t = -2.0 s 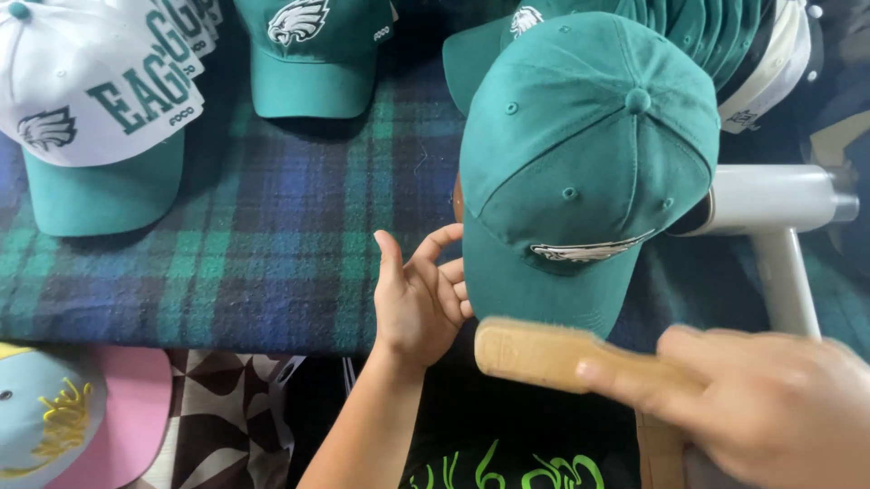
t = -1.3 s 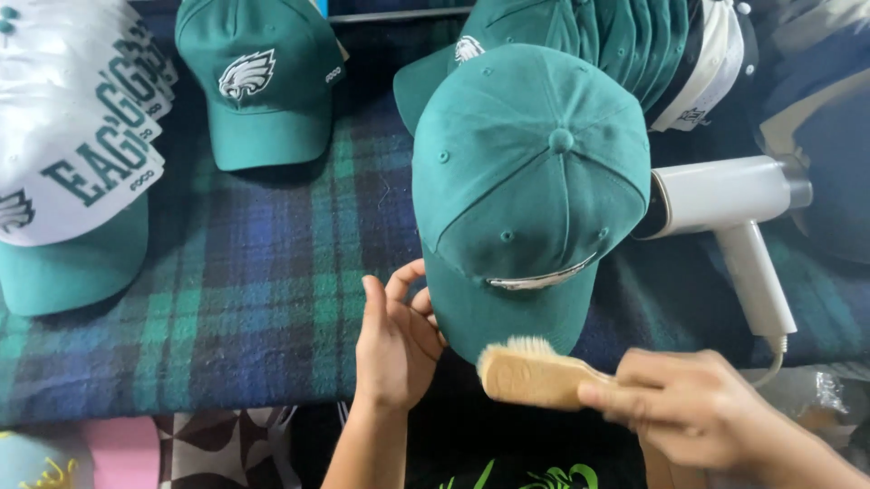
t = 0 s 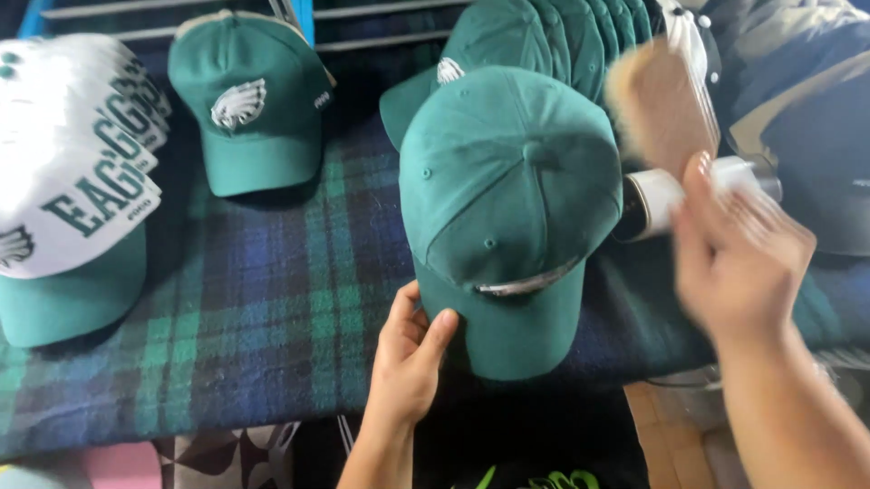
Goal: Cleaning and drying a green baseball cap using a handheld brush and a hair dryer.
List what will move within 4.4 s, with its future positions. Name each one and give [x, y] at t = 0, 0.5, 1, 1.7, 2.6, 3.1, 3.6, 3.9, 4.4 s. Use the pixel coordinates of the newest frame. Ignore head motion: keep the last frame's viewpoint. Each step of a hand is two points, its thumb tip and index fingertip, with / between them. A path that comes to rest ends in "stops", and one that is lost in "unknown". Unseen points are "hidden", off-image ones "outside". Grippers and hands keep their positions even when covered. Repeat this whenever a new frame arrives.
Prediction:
wooden bristle brush: [676, 136] [673, 139] [643, 55] [535, 224] [654, 205] [606, 150] [636, 362] [628, 233] [606, 396]
right hand: [672, 235]/[680, 207] [694, 201]/[701, 165] [692, 114]/[663, 60] [646, 190]/[570, 177] [713, 231]/[664, 211] [610, 211]/[605, 157] [667, 419]/[658, 351] [635, 291]/[635, 235] [627, 421]/[629, 448]

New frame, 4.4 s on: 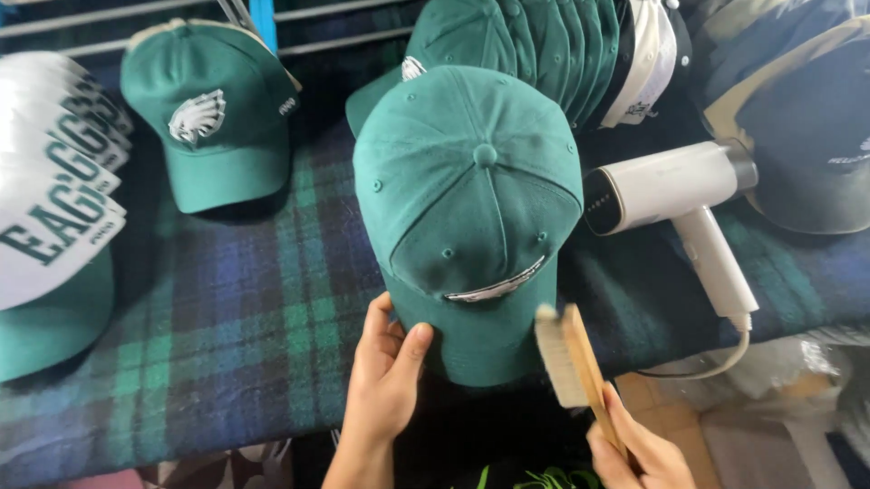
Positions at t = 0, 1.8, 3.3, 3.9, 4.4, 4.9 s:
wooden bristle brush: [586, 380] [447, 257] [502, 139] [541, 183] [642, 201] [619, 217]
left hand: [424, 325]/[416, 292] [416, 327]/[426, 299] [415, 327]/[423, 321] stops
right hand: [607, 403]/[609, 431] [562, 213]/[453, 214] [595, 121]/[529, 115] [586, 198]/[568, 175] [634, 271]/[651, 225] [624, 274]/[625, 222]

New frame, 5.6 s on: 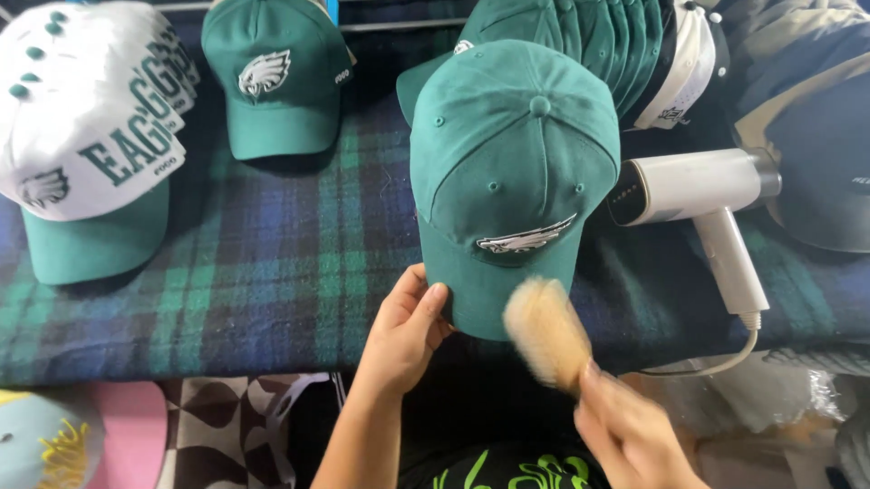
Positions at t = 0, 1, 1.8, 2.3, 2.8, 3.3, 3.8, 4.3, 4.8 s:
green baseball cap: [511, 181] [512, 168] [511, 169] [513, 164] [513, 174] [495, 159] [516, 189] [507, 189] [509, 181]
wooden bristle brush: [563, 350] [530, 316] [466, 251] [494, 230] [487, 208] [415, 203] [559, 14] [606, 100] [642, 141]
left hand: [440, 287]/[452, 277] [378, 267]/[444, 275] [364, 267]/[443, 275] [393, 274]/[444, 274] [447, 294]/[451, 279] stops
right hand: [596, 406]/[594, 365] [632, 365]/[538, 332] [553, 276]/[458, 252] [589, 263]/[506, 250] [575, 260]/[483, 230] [530, 187]/[491, 209] [617, 24]/outside [655, 149]/[637, 111] [645, 218]/[658, 170]

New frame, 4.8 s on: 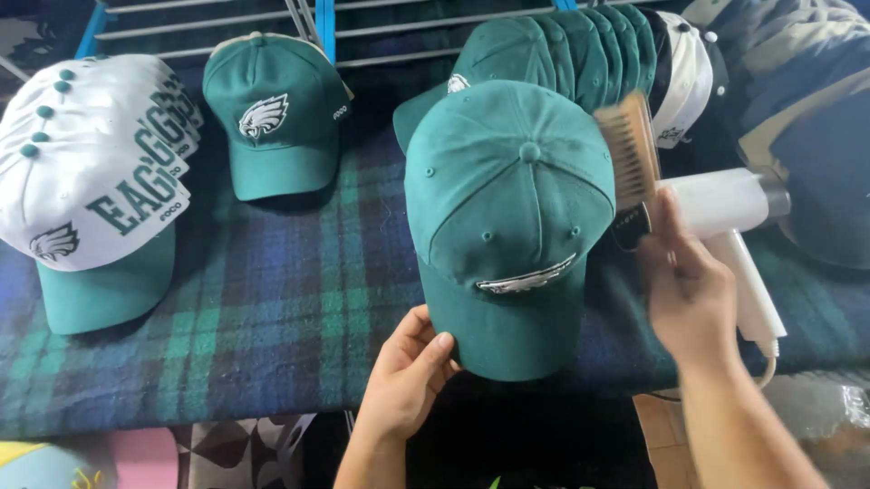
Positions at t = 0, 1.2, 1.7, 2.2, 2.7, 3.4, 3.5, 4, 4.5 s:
wooden bristle brush: [642, 177] [632, 58] [605, 38] [653, 30] [694, 129] [732, 249] [449, 349] [341, 319] [323, 285]
left hand: [447, 338]/[454, 317] [395, 176]/[411, 131] [427, 101]/[466, 82] [429, 172]/[427, 121] [526, 309]/[392, 209] [498, 386]/[416, 299] [496, 457]/[447, 358] [355, 339]/[340, 325] [336, 302]/[311, 287]
right hand: [650, 254]/[660, 205] [610, 115]/[593, 99] [580, 55]/[564, 63] [598, 97]/[589, 95] [620, 179]/[613, 169] [613, 294]/[593, 326] [499, 410]/[488, 413] [591, 447]/[539, 406] [727, 294]/[749, 263]

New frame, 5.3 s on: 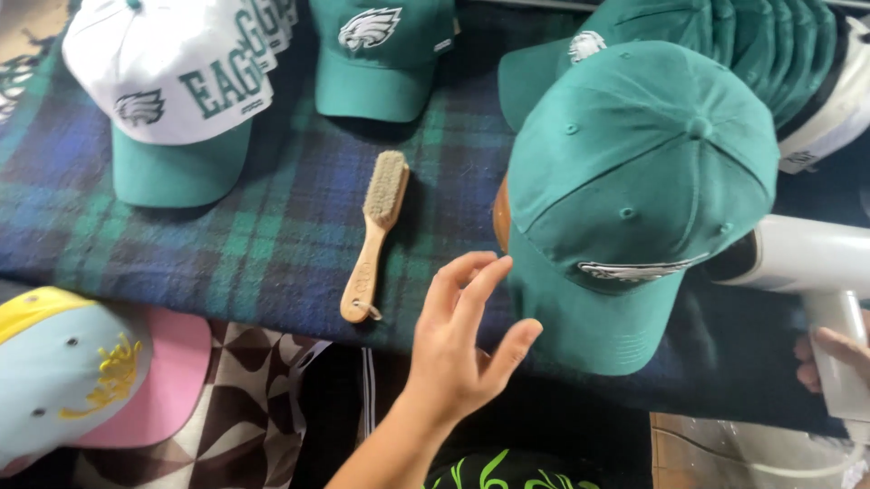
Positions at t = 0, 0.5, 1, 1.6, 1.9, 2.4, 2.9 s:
white hair dryer: [816, 269] outside outside outside hidden outside hidden
left hand: [532, 323]/[506, 266] [545, 274]/[501, 208] [542, 280]/[501, 214] [539, 279]/[496, 213] [541, 279]/[499, 213] [542, 281]/[501, 212] [552, 281]/[513, 211]
right hand: [807, 333]/[807, 336] [826, 397]/[846, 369] [803, 304]/[820, 273] [779, 379]/[806, 346] [828, 366]/outside [845, 341]/[846, 295] unknown

